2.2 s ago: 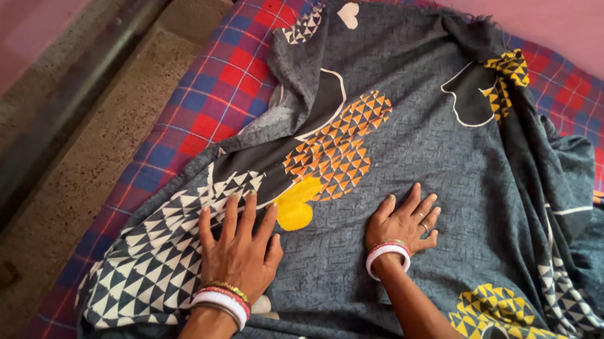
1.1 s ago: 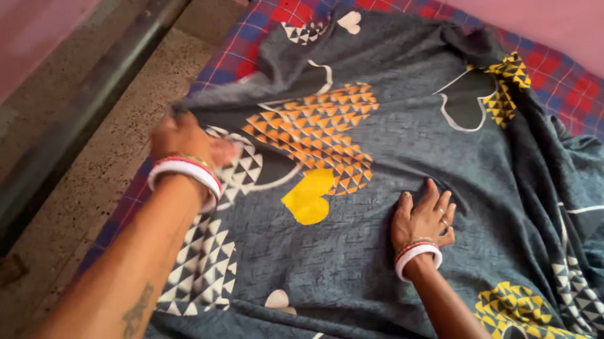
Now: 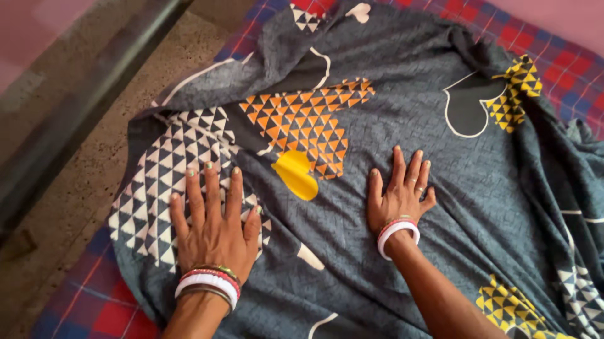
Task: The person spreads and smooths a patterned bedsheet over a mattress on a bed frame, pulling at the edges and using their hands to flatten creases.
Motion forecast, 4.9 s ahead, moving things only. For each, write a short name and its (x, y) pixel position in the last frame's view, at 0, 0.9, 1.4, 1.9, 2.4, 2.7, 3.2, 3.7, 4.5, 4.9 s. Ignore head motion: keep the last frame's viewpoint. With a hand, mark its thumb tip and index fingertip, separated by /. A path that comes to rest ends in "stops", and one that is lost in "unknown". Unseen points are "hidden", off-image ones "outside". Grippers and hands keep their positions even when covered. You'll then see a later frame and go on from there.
dark grey bedsheet with heart pattern: (415, 188) (408, 204) (409, 238) (416, 256) (436, 260) (454, 270) (440, 264) (441, 248) (436, 246) (464, 285)
left hand: (256, 212)/(234, 170) (245, 278)/(243, 222) outside/(162, 299) (176, 330)/(130, 291) (38, 317)/(33, 275) outside outside outside outside/(390, 332) outside
right hand: (375, 174)/(399, 150) (359, 254)/(379, 219) outside outside outside outside outside outside outside outside

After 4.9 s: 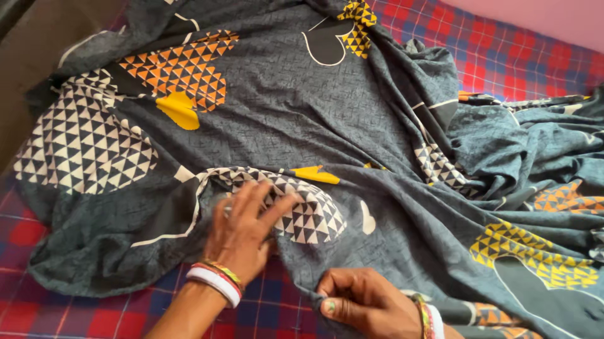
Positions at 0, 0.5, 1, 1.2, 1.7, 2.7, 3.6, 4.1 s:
dark grey bedsheet with heart pattern: (285, 118) (287, 110) (283, 112) (284, 109) (291, 108) (277, 112) (265, 130) (273, 129)
left hand: (262, 237)/(289, 200) (243, 228)/(242, 226) (249, 251)/(258, 225) (297, 264)/(292, 249) (223, 283)/(238, 269) (184, 259)/(196, 253) (179, 267)/(182, 212) (177, 257)/(189, 249)
right hand: (327, 303)/(326, 307) (352, 282)/(368, 263) (316, 305)/(313, 296) (303, 277)/(293, 273) (405, 304)/(399, 283) (331, 301)/(321, 271) (350, 241)/(341, 190) (384, 256)/(387, 249)

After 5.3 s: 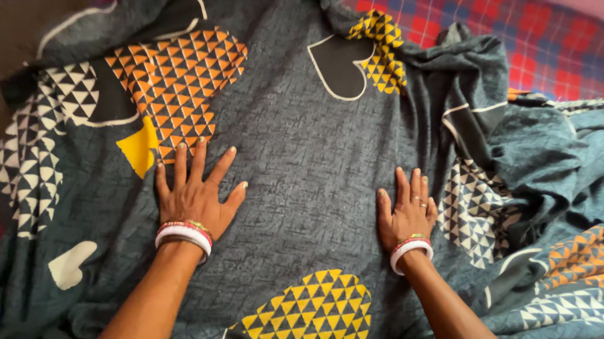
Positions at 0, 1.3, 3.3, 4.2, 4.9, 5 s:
dark grey bedsheet with heart pattern: (288, 179) (285, 189) (274, 178) (280, 181) (281, 185) (285, 189)
left hand: (243, 185)/(231, 146) (238, 190)/(227, 153) (30, 225)/outside (243, 177)/(227, 143) (246, 184)/(229, 150) (245, 183)/(228, 148)
right hand: (382, 195)/(402, 171) (290, 184)/(313, 158) (280, 180)/(310, 159) (282, 184)/(309, 162) (280, 188)/(310, 165) (279, 190)/(312, 167)

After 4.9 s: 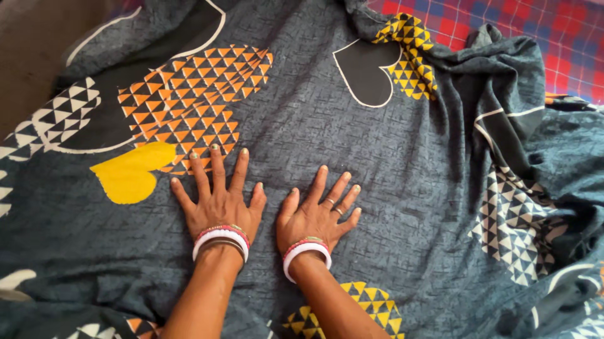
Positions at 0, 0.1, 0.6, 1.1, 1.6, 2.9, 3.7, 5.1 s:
left hand: (260, 187)/(243, 150) (258, 185)/(242, 149) (316, 199)/(299, 168) (312, 195)/(296, 161) (308, 198)/(292, 163) (306, 196)/(291, 162) (308, 203)/(296, 168) (279, 193)/(272, 158)
right hand: (296, 191)/(328, 167) (295, 194)/(330, 170) (343, 228)/(353, 191) (473, 223)/(504, 206) (476, 219)/(488, 197) (372, 213)/(379, 177) (357, 202)/(359, 170) (315, 181)/(322, 149)

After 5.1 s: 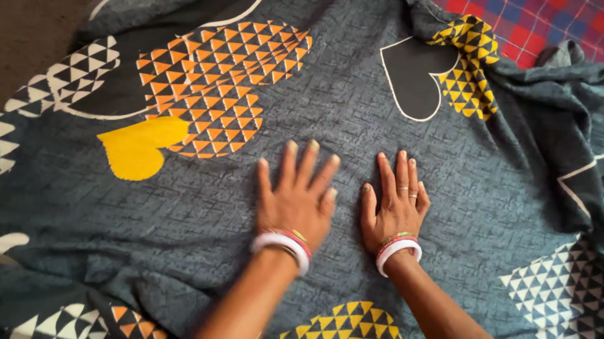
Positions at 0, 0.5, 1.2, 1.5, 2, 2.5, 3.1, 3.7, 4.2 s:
dark grey bedsheet with heart pattern: (344, 200) (341, 199) (328, 184) (304, 174) (302, 164) (304, 145) (303, 145) (304, 150) (306, 154)
left hand: (330, 191)/(331, 154) (284, 118)/(277, 77) (232, 118)/(225, 74) (222, 111)/(218, 68) (212, 109)/(208, 63) outside outside (180, 34)/outside (187, 72)/(177, 31)
right hand: (367, 188)/(382, 156) (373, 191)/(390, 161) (371, 191)/(389, 161) (325, 115)/(355, 94) (302, 89)/(329, 67) (301, 95)/(328, 72) (301, 100)/(328, 75) unknown

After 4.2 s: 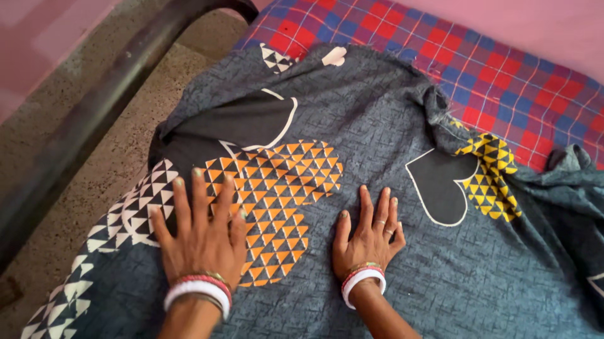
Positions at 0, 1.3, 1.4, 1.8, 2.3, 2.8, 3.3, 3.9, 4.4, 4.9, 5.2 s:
dark grey bedsheet with heart pattern: (366, 284) (366, 295) (366, 295) (366, 295) (371, 294) (389, 313) (401, 327) outside outside outside outside
left hand: (240, 215)/(228, 178) (213, 266)/(188, 224) (231, 290)/(215, 245) (236, 295)/(199, 258) (261, 324)/(248, 279) outside/(249, 297) outside/(257, 296) outside outside outside outside
right hand: (345, 215)/(366, 190) (345, 216)/(364, 191) (346, 216)/(365, 190) (347, 214)/(366, 189) (351, 211)/(373, 185) (468, 295)/(487, 264) outside outside outside outside outside

